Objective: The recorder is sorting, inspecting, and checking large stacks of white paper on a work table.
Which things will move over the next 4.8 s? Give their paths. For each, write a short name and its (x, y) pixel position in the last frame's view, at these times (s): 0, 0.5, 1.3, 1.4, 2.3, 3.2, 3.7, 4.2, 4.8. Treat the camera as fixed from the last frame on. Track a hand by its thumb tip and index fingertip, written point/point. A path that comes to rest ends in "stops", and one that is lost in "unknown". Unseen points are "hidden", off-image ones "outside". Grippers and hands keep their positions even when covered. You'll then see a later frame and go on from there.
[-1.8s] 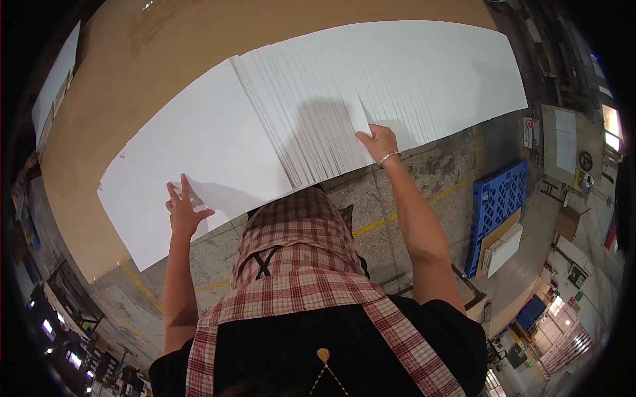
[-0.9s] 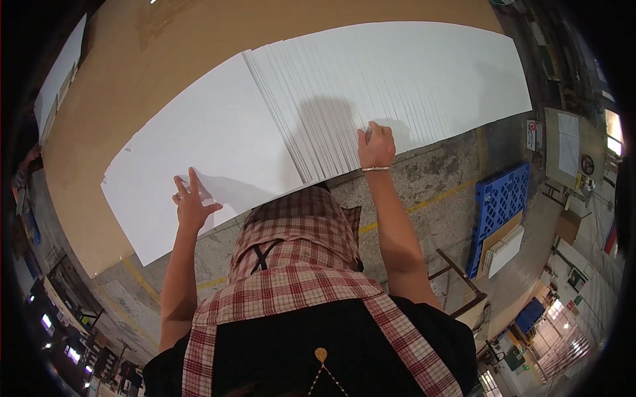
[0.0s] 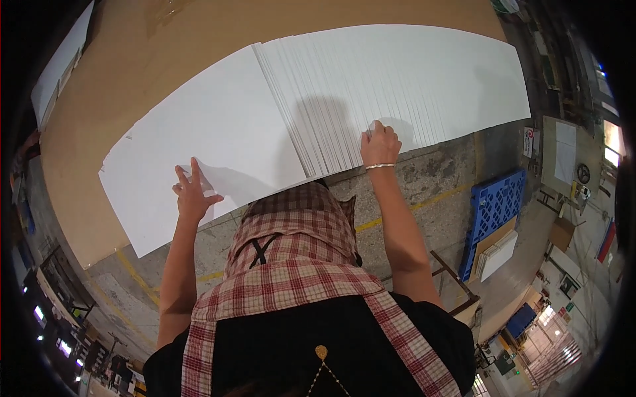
fanned stack of large white paper sheets: (313, 112) (317, 109) (315, 110) (314, 111) (311, 114) (269, 125) (270, 119) (302, 112) (325, 108)
left hand: (216, 201)/(194, 158) (215, 201)/(193, 159) (215, 201)/(193, 158) (217, 200)/(195, 157) (268, 59)/(251, 42) (241, 184)/(230, 131) (238, 181)/(226, 130) (239, 180)/(228, 127) (223, 183)/(216, 132)
right hand: (366, 136)/(377, 124) (361, 130)/(373, 140) (364, 126)/(365, 134) (367, 125)/(366, 132) (352, 150)/(341, 144) (339, 161)/(348, 137) (360, 145)/(356, 144) (345, 153)/(353, 145) (336, 155)/(345, 136)

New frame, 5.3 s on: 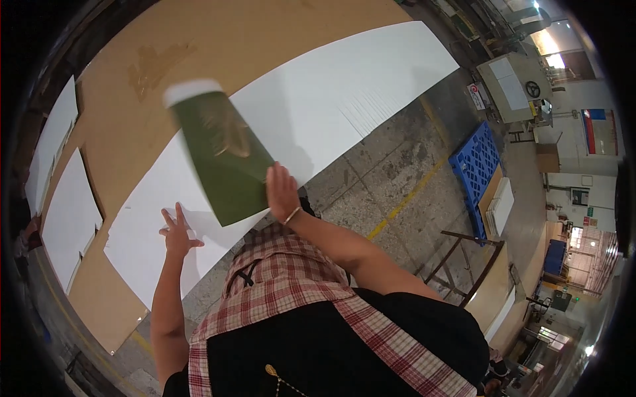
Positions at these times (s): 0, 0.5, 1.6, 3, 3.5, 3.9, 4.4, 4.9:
fanned stack of large white paper sheets: (253, 154) (244, 157) (282, 142) (270, 144) (274, 142) (281, 135) (290, 130) (293, 129)
left hand: (198, 247)/(175, 203) (196, 251)/(172, 208) (189, 250)/(167, 209) (196, 256)/(173, 211) (195, 260)/(172, 214) (193, 263)/(170, 216) (218, 230)/(191, 187) (225, 237)/(204, 190)
right hand: (273, 186)/(276, 165) (268, 190)/(262, 171) (287, 174)/(290, 166) (327, 164)/(318, 171) (346, 155)/(346, 154) (341, 130)/(346, 122) (341, 125)/(345, 126) (335, 131)/(342, 133)

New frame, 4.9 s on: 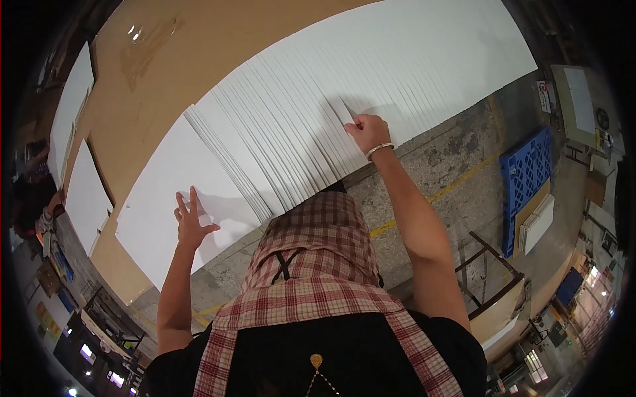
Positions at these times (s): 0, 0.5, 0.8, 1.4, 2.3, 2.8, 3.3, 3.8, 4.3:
right hand: (344, 128)/(355, 128) (353, 120)/(364, 115) (352, 117)/(360, 122) (357, 111)/(368, 113) (361, 109)/(370, 113) (365, 109)/(371, 114) (372, 107)/(381, 106) (372, 107)/(384, 110) (361, 110)/(373, 108)

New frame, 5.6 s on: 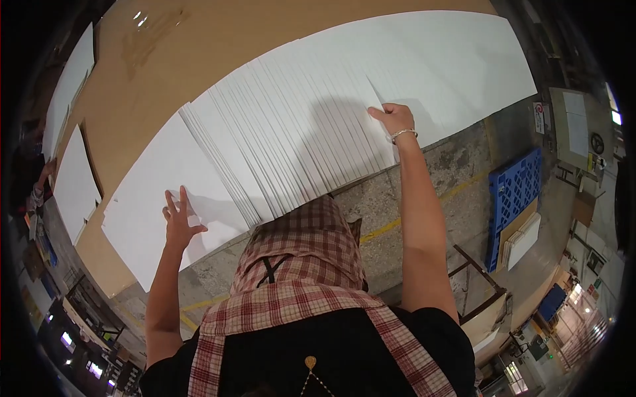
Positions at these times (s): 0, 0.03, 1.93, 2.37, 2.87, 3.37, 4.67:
fanned stack of large white paper sheets: (290, 127) (290, 127) (319, 116) (297, 119) (283, 133) (273, 141) (277, 140)
left hand: (202, 233)/(182, 187) (202, 232)/(182, 187) (282, 48)/(270, 46) (248, 47)/(235, 59) (245, 70)/(233, 56) (200, 233)/(172, 198) (208, 233)/(177, 199)
right hand: (369, 110)/(385, 123) (370, 109)/(385, 122) (382, 171)/(367, 157) (355, 185)/(342, 176) (363, 187)/(360, 182) (334, 160)/(341, 149) (329, 146)/(336, 146)

